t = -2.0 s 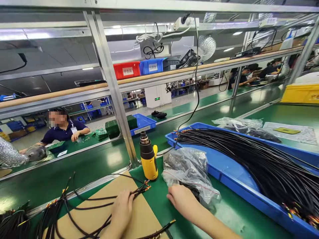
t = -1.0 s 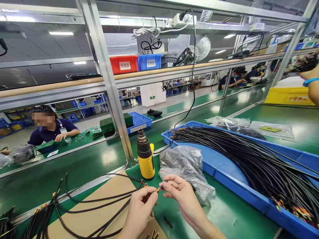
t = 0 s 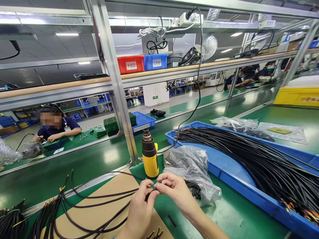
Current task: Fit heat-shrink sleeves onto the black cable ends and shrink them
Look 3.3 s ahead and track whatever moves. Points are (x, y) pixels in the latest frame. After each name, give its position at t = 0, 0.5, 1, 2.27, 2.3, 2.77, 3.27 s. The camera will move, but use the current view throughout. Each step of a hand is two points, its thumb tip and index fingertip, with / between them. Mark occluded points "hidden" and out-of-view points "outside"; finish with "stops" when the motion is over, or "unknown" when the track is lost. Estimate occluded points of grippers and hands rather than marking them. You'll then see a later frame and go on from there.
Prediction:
black cable with colored wire tips: (142, 199) (134, 203) (134, 198) (133, 194) (133, 193) (124, 141) (125, 134)
short black heat-shrink sleeve: (156, 186) (146, 193) (144, 190) (146, 187) (146, 186) (136, 133) (137, 128)
left hand: (156, 191)/(155, 187) (144, 198)/(145, 203) (144, 194)/(144, 199) (138, 193)/(138, 200) (137, 191)/(138, 198) (132, 136)/(133, 140) (132, 131)/(132, 134)
right hand: (156, 184)/(158, 182) (147, 189)/(150, 190) (142, 194)/(143, 192) (150, 185)/(150, 184) (150, 185)/(150, 180) (142, 192)/(141, 184) (142, 196)/(139, 190)

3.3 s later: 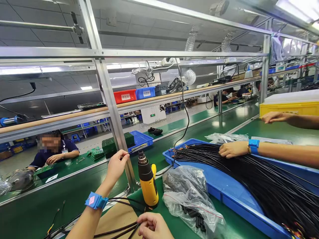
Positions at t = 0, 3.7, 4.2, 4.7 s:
short black heat-shrink sleeve: (134, 151) (133, 152) (137, 149) (136, 144)
left hand: (128, 155)/(129, 158) (126, 155)/(124, 163) (134, 151)/(132, 159) (133, 148)/(132, 154)

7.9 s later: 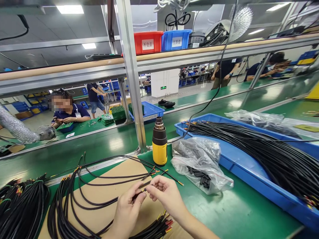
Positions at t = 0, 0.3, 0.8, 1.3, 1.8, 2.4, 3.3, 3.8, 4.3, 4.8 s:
black cable with colored wire tips: (132, 200) (133, 205) (129, 185) (125, 179) (124, 182) (124, 180) (124, 178) (124, 179) (125, 179) (125, 173)
short black heat-shrink sleeve: (145, 189) (145, 194) (144, 177) (138, 170) (137, 171) (138, 170) (139, 170) (138, 170) (139, 169) (146, 163)
left hand: (144, 194)/(145, 184) (137, 205)/(135, 207) (138, 183)/(140, 191) (136, 172)/(137, 182) (135, 172)/(134, 181) (135, 172)/(136, 177) (136, 172)/(139, 174) (135, 174)/(139, 174) (134, 176)/(137, 172) (129, 174)/(129, 171)
right hand: (145, 187)/(149, 189) (143, 191)/(148, 194) (139, 183)/(141, 180) (136, 172)/(139, 170) (140, 169)/(141, 166) (138, 170)/(141, 168) (136, 172)/(138, 171) (137, 170)/(140, 171) (139, 167)/(142, 172) (144, 159)/(147, 165)

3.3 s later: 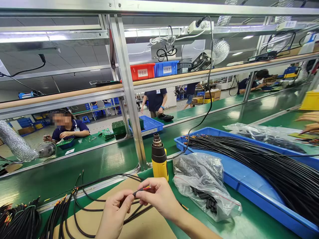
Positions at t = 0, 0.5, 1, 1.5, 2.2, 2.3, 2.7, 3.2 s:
black cable with colored wire tips: (123, 202) (122, 202) (123, 203) (123, 196) (130, 141) (131, 139) (134, 136) (136, 133)
short black heat-shrink sleeve: (138, 192) (137, 193) (137, 192) (145, 184) (147, 134) (148, 132) (150, 130) (151, 129)
left hand: (135, 194)/(138, 197) (135, 197)/(138, 196) (133, 199)/(137, 195) (128, 197)/(128, 194) (143, 137)/(142, 139) (143, 136)/(142, 138) (145, 133)/(144, 135) (146, 132)/(145, 134)
right hand: (135, 195)/(137, 194) (136, 192)/(139, 194) (137, 190)/(142, 195) (143, 181)/(146, 187) (161, 186)/(158, 189) (165, 184)/(161, 188) (172, 180)/(169, 184) (171, 190)/(168, 194)

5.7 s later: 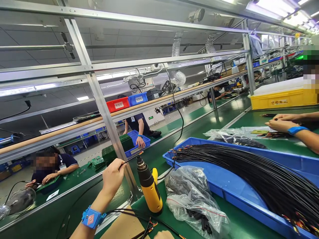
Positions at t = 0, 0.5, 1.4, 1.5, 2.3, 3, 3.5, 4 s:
black cable with colored wire tips: (116, 169) (116, 170) (118, 167) (118, 168) (116, 169) (119, 166) (123, 160) (115, 167)
short black heat-shrink sleeve: (133, 157) (132, 158) (134, 158) (134, 158) (132, 159) (134, 157) (137, 151) (130, 157)
left hand: (124, 164)/(125, 166) (125, 164)/(126, 168) (127, 162)/(128, 169) (126, 161)/(128, 170) (126, 163)/(127, 168) (128, 161)/(129, 165) (132, 156)/(132, 160) (123, 160)/(123, 168)

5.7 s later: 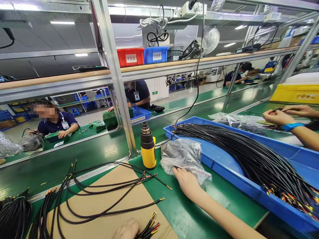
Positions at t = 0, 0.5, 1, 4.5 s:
black cable with colored wire tips: hidden hidden (141, 231) (123, 127)
short black heat-shrink sleeve: hidden hidden (174, 177) (138, 119)
right hand: (183, 176)/(175, 173) (182, 178)/(178, 178) (178, 183)/(176, 188) unknown

